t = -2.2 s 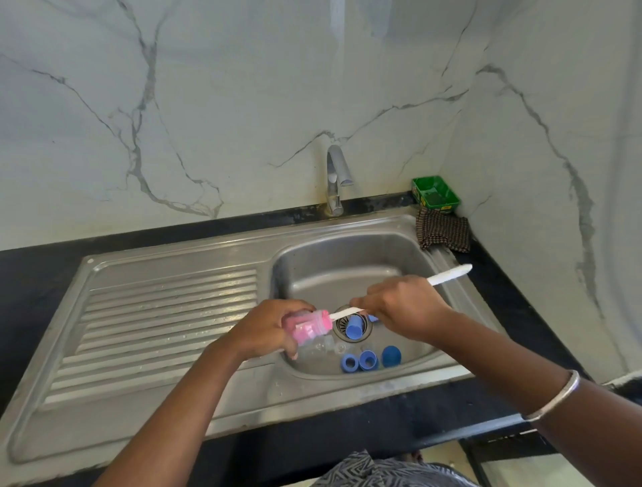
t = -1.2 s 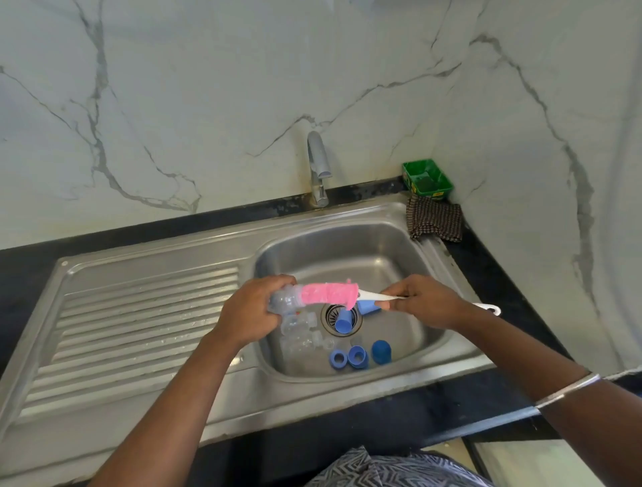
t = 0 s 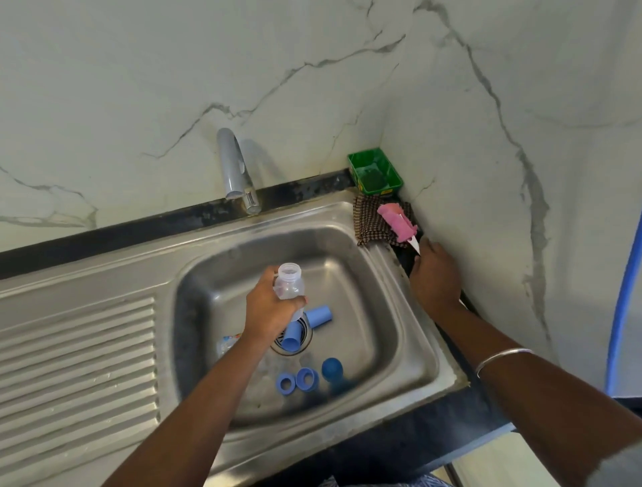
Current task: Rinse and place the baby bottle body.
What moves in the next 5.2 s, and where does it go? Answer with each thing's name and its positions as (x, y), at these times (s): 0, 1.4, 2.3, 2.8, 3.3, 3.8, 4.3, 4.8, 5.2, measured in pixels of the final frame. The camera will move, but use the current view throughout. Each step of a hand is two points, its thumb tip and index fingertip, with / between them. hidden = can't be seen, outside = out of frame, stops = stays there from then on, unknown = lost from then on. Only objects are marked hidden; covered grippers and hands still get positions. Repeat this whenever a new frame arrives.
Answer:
clear baby bottle body: (289, 287) (260, 255) (264, 266) (275, 263) (259, 264) (264, 262) (263, 268) (256, 263) (265, 268)
left hand: (307, 298)/(289, 279) (278, 267)/(266, 242) (270, 262)/(259, 249) (277, 261)/(276, 252) (245, 281)/(246, 259) (240, 286)/(237, 261) (244, 292)/(244, 268) (274, 273)/(262, 249) (258, 278)/(271, 248)
right hand: (422, 264)/(427, 241) (249, 204)/(251, 212) (263, 242)/(256, 247) (277, 247)/(264, 261) (249, 269)/(254, 253) (255, 265)/(261, 252) (252, 271)/(260, 257) (253, 228)/(256, 227) (246, 202)/(252, 202)

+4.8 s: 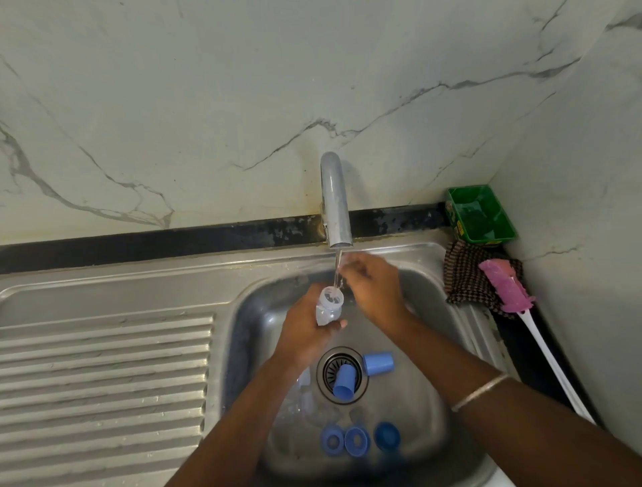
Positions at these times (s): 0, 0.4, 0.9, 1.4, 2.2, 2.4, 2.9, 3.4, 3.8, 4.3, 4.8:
clear baby bottle body: (329, 306) (335, 309) (330, 346) (364, 374) (336, 394) (332, 409) (310, 438) outside outside outside outside
left hand: (347, 321)/(339, 292) (325, 319)/(346, 287) (342, 336)/(336, 325) (322, 365)/(328, 383) (302, 402)/(303, 377) (303, 417)/(302, 385) (314, 453)/(305, 395) outside/(110, 481) outside outside outside
right hand: (334, 266)/(336, 263) (330, 233)/(335, 232) (336, 337)/(333, 318) (358, 350)/(357, 372) (329, 404)/(344, 378) (323, 414)/(345, 400) (301, 437)/(322, 406) (167, 469)/(165, 450) outside outside outside

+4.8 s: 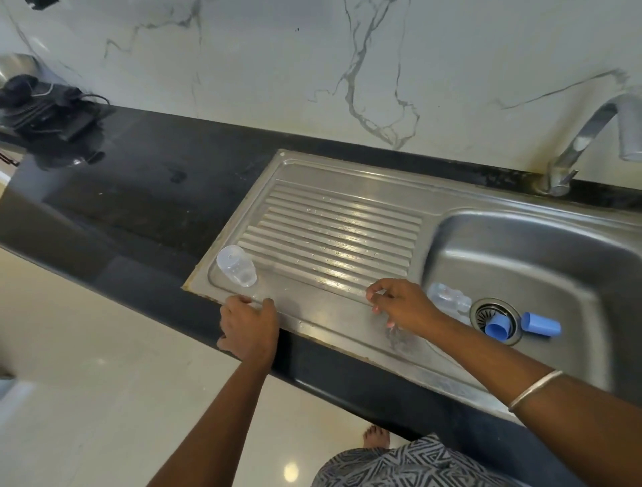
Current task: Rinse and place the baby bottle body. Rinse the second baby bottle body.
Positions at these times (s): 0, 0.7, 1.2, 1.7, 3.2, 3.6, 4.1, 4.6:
clear baby bottle body: (450, 310) (450, 310) (450, 315) (467, 304) (542, 245) (540, 239) (543, 235) (538, 239)
chrome tap handle: (558, 181) (558, 181) (558, 181) (558, 181) (559, 181) (567, 180) (569, 179) (576, 173)
left hand: (267, 301)/(250, 302) (432, 276)/(428, 265) (454, 285)/(450, 280) (462, 312)/(472, 280) (572, 249)/(568, 225) (571, 247)/(565, 221) (572, 245)/(570, 219) (569, 240)/(563, 220)
right hand: (370, 293)/(366, 296) (490, 297)/(485, 296) (449, 329)/(455, 310) (459, 305)/(474, 297) (554, 180)/(545, 188) (552, 180)/(560, 187) (551, 185)/(557, 187) (576, 186)/(569, 184)

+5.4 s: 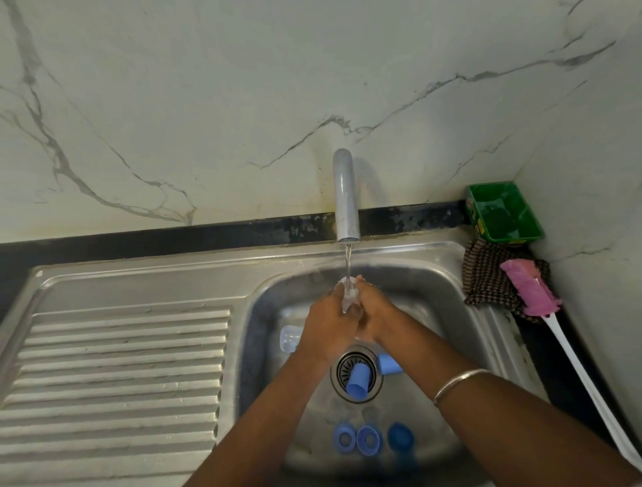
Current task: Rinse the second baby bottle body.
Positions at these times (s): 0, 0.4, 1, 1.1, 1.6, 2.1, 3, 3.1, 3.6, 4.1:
clear baby bottle body: (349, 295) (361, 301) (353, 297) (348, 306) (346, 305) (351, 298) (337, 310) (330, 315) (359, 356) (391, 372)
left hand: (355, 299)/(360, 294) (362, 320)/(357, 301) (341, 322)/(333, 303) (339, 322)/(327, 302) (337, 328)/(333, 300) (364, 313)/(355, 291) (339, 315)/(340, 291) (330, 320)/(331, 292) (373, 330)/(367, 342) (418, 357)/(404, 361)
right hand: (355, 278)/(336, 293) (358, 291)/(348, 298) (340, 299)/(348, 282) (336, 311)/(345, 292) (337, 310)/(344, 289) (342, 304)/(346, 286) (350, 219)/(347, 238) (372, 232)/(360, 250) (426, 312)/(424, 320) (500, 300)/(520, 277)

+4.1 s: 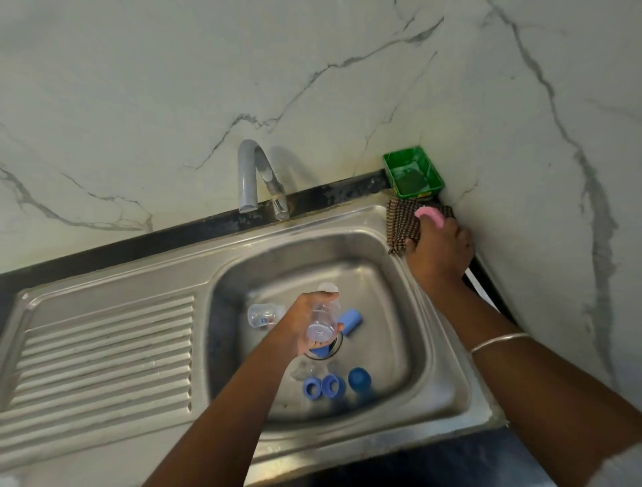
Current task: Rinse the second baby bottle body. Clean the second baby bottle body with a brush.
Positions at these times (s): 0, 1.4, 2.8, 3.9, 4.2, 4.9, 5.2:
bottle brush with pink sponge head and white handle: (435, 223) (278, 308) (235, 334) (255, 354) (250, 355) (256, 352) (254, 326)
clear baby bottle body: (323, 316) (283, 330) (254, 343) (242, 339) (259, 346) (257, 338) (255, 348)
left hand: (341, 299)/(336, 307) (265, 301)/(292, 313) (244, 321)/(266, 325) (229, 308)/(256, 326) (247, 319)/(274, 331) (245, 314)/(269, 325) (236, 315)/(271, 319)
right hand: (411, 245)/(425, 222) (285, 316)/(274, 284) (249, 342)/(227, 309) (267, 365)/(246, 334) (264, 361)/(242, 330) (268, 362)/(250, 330) (265, 334)/(249, 306)

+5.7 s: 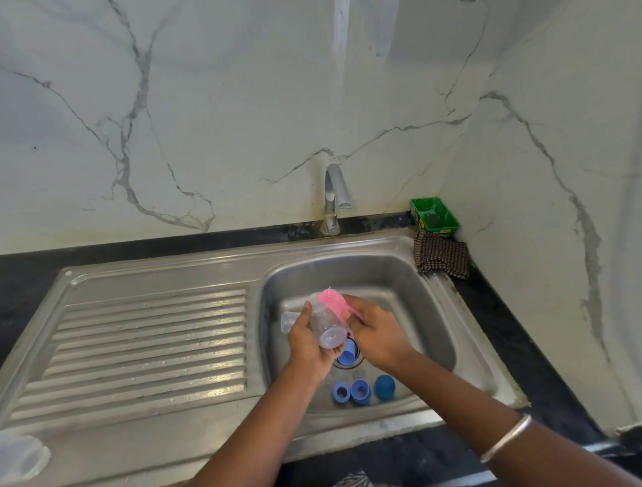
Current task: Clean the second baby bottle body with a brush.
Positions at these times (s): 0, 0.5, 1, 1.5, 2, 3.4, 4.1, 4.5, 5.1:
bottle brush with pink sponge head and white handle: (339, 305) (341, 326) (339, 328) (364, 326) (354, 311) (392, 290) (399, 311) (393, 312) (393, 292)
clear baby bottle body: (327, 323) (315, 325) (323, 325) (317, 338) (351, 351) (374, 323) (368, 323) (372, 348) (354, 333)
left hand: (314, 302)/(331, 306) (306, 305)/(318, 311) (317, 310)/(331, 314) (318, 316)/(315, 325) (374, 332)/(364, 319) (388, 305)/(389, 304) (376, 315)/(380, 304) (390, 355)/(373, 308) (371, 354)/(357, 312)
right hand: (347, 310)/(333, 294) (346, 326)/(336, 323) (353, 338)/(336, 314) (374, 330)/(362, 308) (366, 320)/(346, 300) (402, 303)/(387, 281) (395, 305)/(382, 297) (390, 304)/(374, 308) (393, 301)/(376, 276)

